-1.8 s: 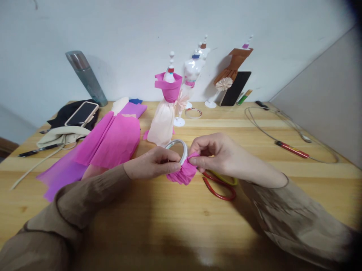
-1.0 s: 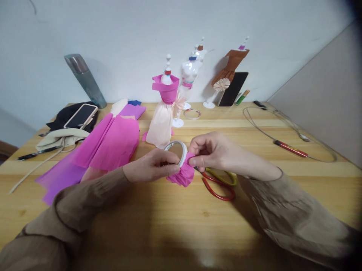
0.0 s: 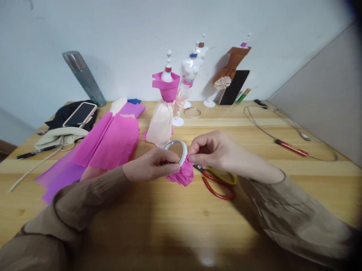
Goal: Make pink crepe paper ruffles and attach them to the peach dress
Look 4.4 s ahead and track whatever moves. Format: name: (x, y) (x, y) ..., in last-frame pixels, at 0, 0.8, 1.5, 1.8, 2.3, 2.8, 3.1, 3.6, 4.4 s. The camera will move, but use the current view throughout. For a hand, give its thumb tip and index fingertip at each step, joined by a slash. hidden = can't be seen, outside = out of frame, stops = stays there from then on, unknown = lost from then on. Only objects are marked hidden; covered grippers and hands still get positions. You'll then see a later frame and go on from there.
white tape roll: (175, 154) (176, 153) (175, 149) (173, 152) (167, 151) (163, 148) stops
pink crepe paper ruffle: (183, 173) (187, 173) (183, 165) (186, 167) (183, 165) (181, 160) (180, 159) (179, 157) (180, 160)
left hand: (185, 168)/(163, 170) (185, 168)/(166, 173) (181, 162)/(162, 167) (183, 165)/(162, 167) (178, 163)/(159, 167) (172, 159)/(156, 164) (173, 159)/(156, 164) (173, 157)/(155, 161) (174, 161)/(156, 164)
right hand: (185, 160)/(192, 162) (187, 160)/(195, 163) (191, 166)/(198, 168) (189, 173)/(191, 175) (187, 161)/(190, 164) (187, 152)/(195, 153) (187, 151)/(195, 154) (181, 159)/(187, 157) (184, 145)/(196, 154)

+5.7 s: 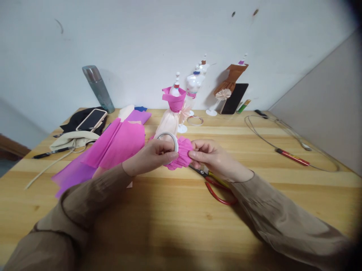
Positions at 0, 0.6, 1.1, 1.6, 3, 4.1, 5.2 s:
white tape roll: (167, 146) (167, 148) (167, 149) (168, 151) (172, 151) (175, 153) (197, 141)
pink crepe paper ruffle: (182, 154) (181, 153) (181, 155) (182, 157) (183, 164) (185, 161) (195, 157)
left hand: (179, 155)/(163, 160) (181, 153)/(165, 160) (182, 152)/(165, 161) (182, 154)/(165, 162) (183, 159)/(164, 162) (175, 144)/(179, 151) (183, 149)/(182, 161)
right hand: (186, 154)/(190, 159) (183, 156)/(190, 156) (185, 155)/(191, 160) (182, 164)/(185, 162) (186, 156)/(185, 161) (196, 161)/(188, 156) (214, 151)/(203, 149)

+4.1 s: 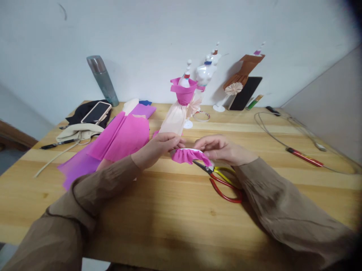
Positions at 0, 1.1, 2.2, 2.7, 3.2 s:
white tape roll: (181, 148) (205, 135) (195, 144) hidden hidden
pink crepe paper ruffle: (191, 156) (202, 152) (190, 157) (189, 159) (183, 156)
left hand: (181, 138)/(185, 146) (190, 143)/(188, 156) (187, 145)/(180, 151) (188, 159)/(181, 161) (180, 154)/(175, 156)
right hand: (202, 156)/(194, 151) (223, 146)/(211, 144) (206, 152)/(193, 157) unknown

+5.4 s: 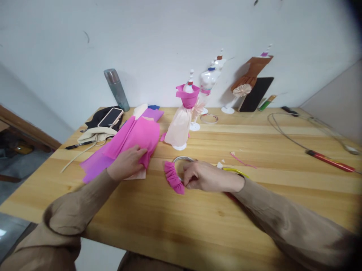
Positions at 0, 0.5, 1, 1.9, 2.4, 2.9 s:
pink crepe paper ruffle: (173, 178) (172, 177) (173, 178) (171, 169) (169, 167) (171, 174)
right hand: (188, 186)/(189, 190) (190, 181)/(190, 184) (195, 178)/(192, 185) (198, 174)/(194, 179) (202, 171)/(199, 174) (197, 174)/(195, 179)

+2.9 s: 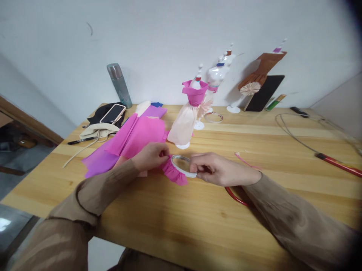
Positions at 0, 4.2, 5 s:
white tape roll: (184, 166) (191, 162) (191, 162)
pink crepe paper sheet: (140, 136) (124, 150) (101, 132)
left hand: (165, 157)/(167, 159) (92, 123)/(92, 120) (72, 96)/(72, 94)
right hand: (200, 174)/(198, 178) (191, 240)/(180, 242) (190, 239)/(182, 243)

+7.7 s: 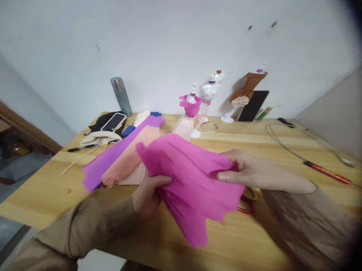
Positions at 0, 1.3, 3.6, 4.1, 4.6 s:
pink crepe paper sheet: (191, 181) (195, 199) (192, 212) (183, 204) (177, 197)
left hand: (175, 178)/(174, 164) (173, 191)/(178, 197) unknown
right hand: (213, 179)/(208, 180) (198, 167)/(193, 165) (192, 176)/(185, 176) (218, 175)/(216, 177) unknown

